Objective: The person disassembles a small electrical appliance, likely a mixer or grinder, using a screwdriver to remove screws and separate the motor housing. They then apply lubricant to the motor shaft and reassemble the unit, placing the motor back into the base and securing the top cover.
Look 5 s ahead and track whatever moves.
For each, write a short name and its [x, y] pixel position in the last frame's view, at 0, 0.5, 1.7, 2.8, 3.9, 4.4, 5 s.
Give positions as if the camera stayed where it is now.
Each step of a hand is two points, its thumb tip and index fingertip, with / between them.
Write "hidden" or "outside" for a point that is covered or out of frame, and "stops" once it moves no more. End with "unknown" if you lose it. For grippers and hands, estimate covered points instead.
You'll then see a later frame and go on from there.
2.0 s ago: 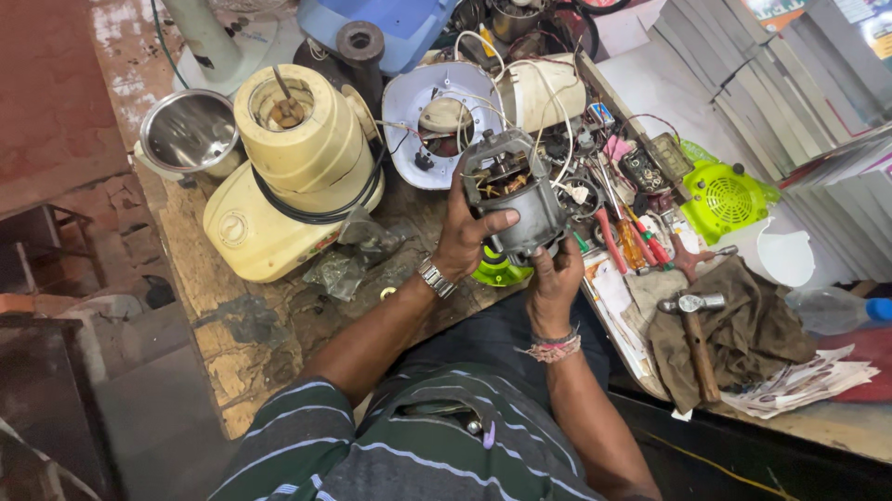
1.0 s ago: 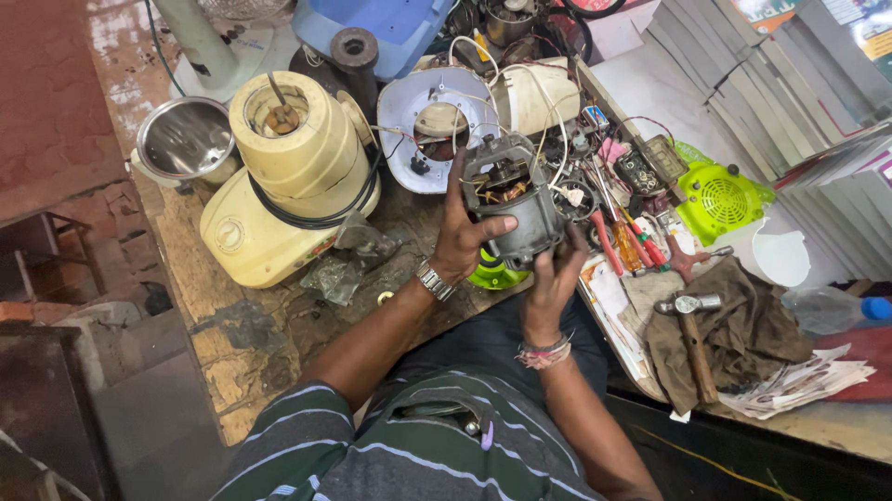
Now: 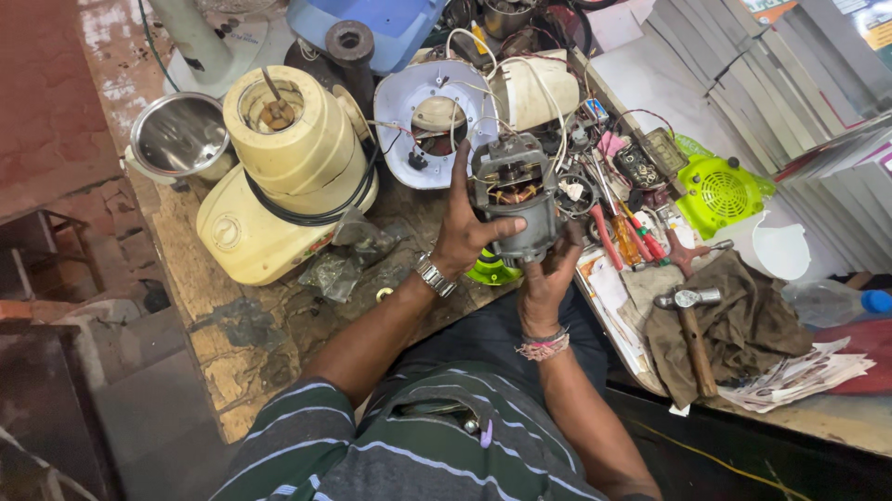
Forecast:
grey metal electric motor: [516, 198] [514, 201] [471, 199] [457, 154] [461, 150] [449, 148] [452, 154]
oil squeeze bottle with red cap: hidden hidden [545, 221] [621, 198] [560, 182] [616, 188] [573, 190]
left hand: [521, 227]/[467, 140] [522, 231]/[466, 141] [489, 225]/[418, 150] [456, 179]/[418, 117] [461, 173]/[419, 108] [430, 156]/[431, 124] [419, 152]/[434, 134]
right hand: [537, 254]/[566, 218] [550, 253]/[560, 220] [513, 258]/[522, 241] [593, 214]/[650, 174] [533, 203]/[587, 152] [588, 202]/[660, 162] [547, 207]/[613, 164]

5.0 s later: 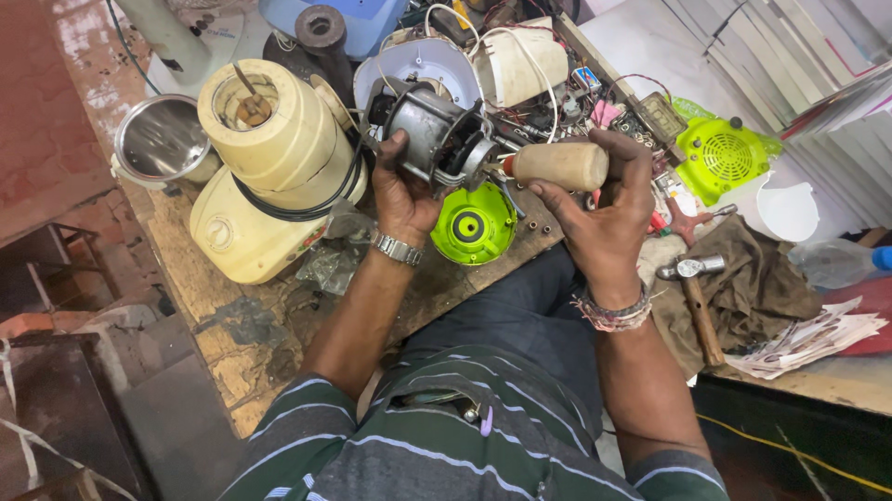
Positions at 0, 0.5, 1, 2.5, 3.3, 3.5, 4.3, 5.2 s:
grey metal electric motor: [435, 136] [432, 136] [448, 150] [450, 152] [461, 158] stops
left hand: [399, 138]/[416, 117] [398, 137]/[420, 118] [397, 142]/[451, 124] [402, 149]/[454, 135] [413, 151]/[468, 140] stops

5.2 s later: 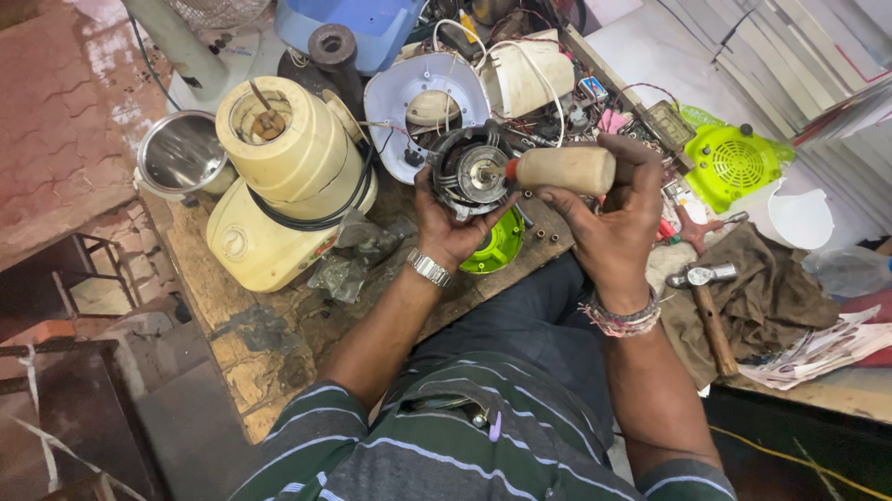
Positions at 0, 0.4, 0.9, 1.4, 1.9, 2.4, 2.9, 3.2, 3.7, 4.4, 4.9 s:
grey metal electric motor: [471, 171] [473, 174] [466, 169] [464, 168] [465, 168] [470, 171] [468, 170] [467, 171] [454, 159] [411, 153] [462, 180]
oil squeeze bottle with red cap: [564, 170] [563, 171] [576, 170] [558, 171] [550, 182] [557, 170] [561, 172] [571, 169] [659, 179] [614, 212] [567, 210]
left hand: [424, 163]/[479, 154] [426, 161]/[480, 150] [419, 162]/[473, 147] [417, 162]/[471, 149] [417, 165]/[468, 151] [419, 164]/[477, 153] [419, 165]/[475, 154] [417, 164]/[475, 152] [402, 159]/[460, 141] [396, 164]/[379, 128] [485, 216]/[403, 138]
right hand: [543, 192]/[606, 141] [543, 192]/[604, 141] [551, 189]/[620, 146] [535, 191]/[596, 145] [530, 203]/[589, 154] [535, 188]/[593, 142] [541, 193]/[600, 144] [550, 188]/[615, 145] [668, 188]/[702, 165] [597, 216]/[640, 190] [589, 223]/[626, 195]

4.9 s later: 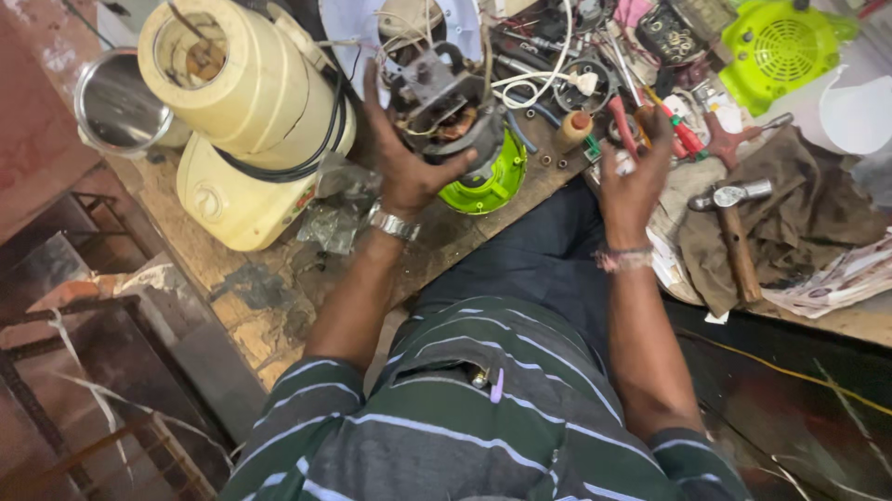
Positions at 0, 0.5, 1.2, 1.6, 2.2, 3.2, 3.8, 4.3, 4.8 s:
grey metal electric motor: [446, 111] [426, 95] [436, 109] [457, 140] [460, 149] [486, 160] [481, 148] [472, 153] [472, 153]
thin cream motor lead wires: [418, 35] [418, 35] [418, 35] [418, 35] [418, 35] [418, 35] [418, 35] [418, 35] [440, 75]
left hand: [476, 153]/[369, 64] [461, 135]/[344, 57] [481, 155]/[374, 67] [496, 175]/[403, 94] [489, 179]/[399, 100] [500, 194]/[415, 115] [483, 213]/[422, 143] [457, 184]/[434, 120] [428, 59]/[429, 27]
right hand: [600, 147]/[644, 109] [475, 226]/[479, 169] [493, 224]/[505, 158] [532, 225]/[563, 166] [541, 224]/[569, 171] outside [506, 214]/[535, 153] [501, 208]/[532, 153] [535, 130]/[556, 82]

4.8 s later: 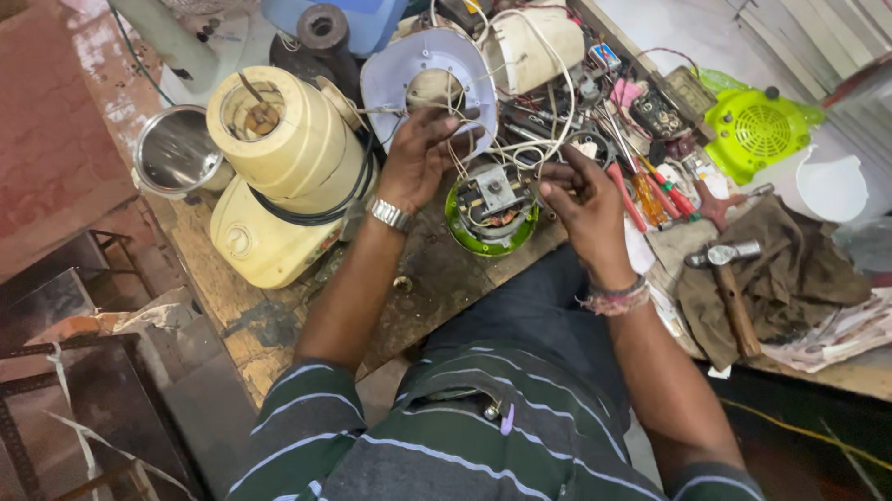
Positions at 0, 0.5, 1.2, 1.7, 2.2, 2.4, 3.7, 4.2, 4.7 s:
thin cream motor lead wires: [474, 139] [509, 159] [520, 152] [496, 127] [506, 121] [485, 113] [466, 104] [477, 128] [477, 128]
left hand: [452, 126]/[453, 100] [501, 129]/[499, 105] [510, 191]/[551, 143] [451, 131]/[446, 65] [499, 141]/[498, 126] [464, 113]/[466, 101] [486, 109]/[491, 66] [420, 203]/[388, 172] [425, 223]/[428, 213]
right hand: [544, 189]/[562, 149] [524, 211]/[521, 198] [509, 186]/[503, 159] [518, 152]/[518, 138] [534, 146]/[522, 125] [586, 150]/[582, 132] [597, 170]/[600, 163] [521, 274]/[520, 264] [513, 284]/[512, 276]

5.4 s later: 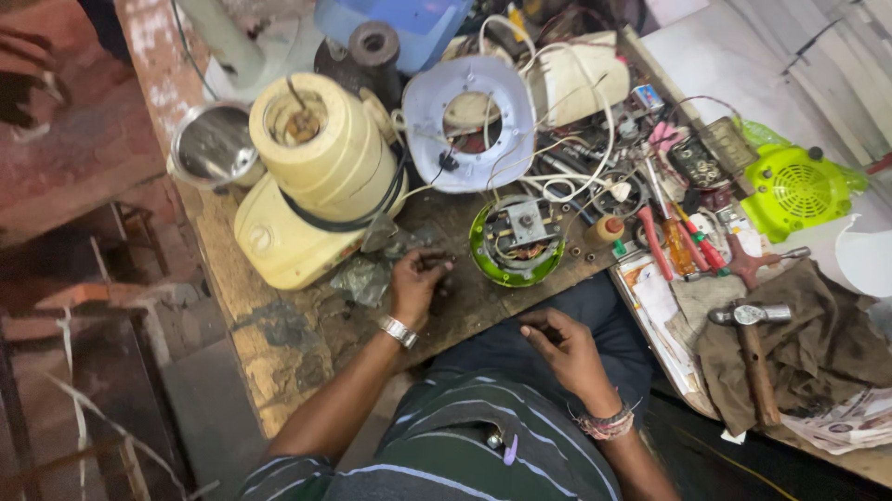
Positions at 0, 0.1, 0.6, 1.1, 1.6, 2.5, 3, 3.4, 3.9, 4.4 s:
left hand: [448, 261]/[444, 251] [424, 260]/[418, 267] [356, 313]/[331, 291] [385, 328]/[378, 316] [490, 310]/[489, 296] [476, 260]/[477, 248] [476, 260]/[474, 247] [462, 254]/[462, 242] [470, 258]/[467, 242] [470, 265]/[466, 247]
right hand: [525, 332]/[524, 322] [526, 335]/[526, 325] [493, 347]/[492, 337] [499, 339]/[497, 329] [528, 310]/[527, 298] [522, 287]/[530, 281] [523, 284]/[532, 277] [526, 289]/[532, 278] [525, 291]/[537, 282] [531, 297]/[543, 276]

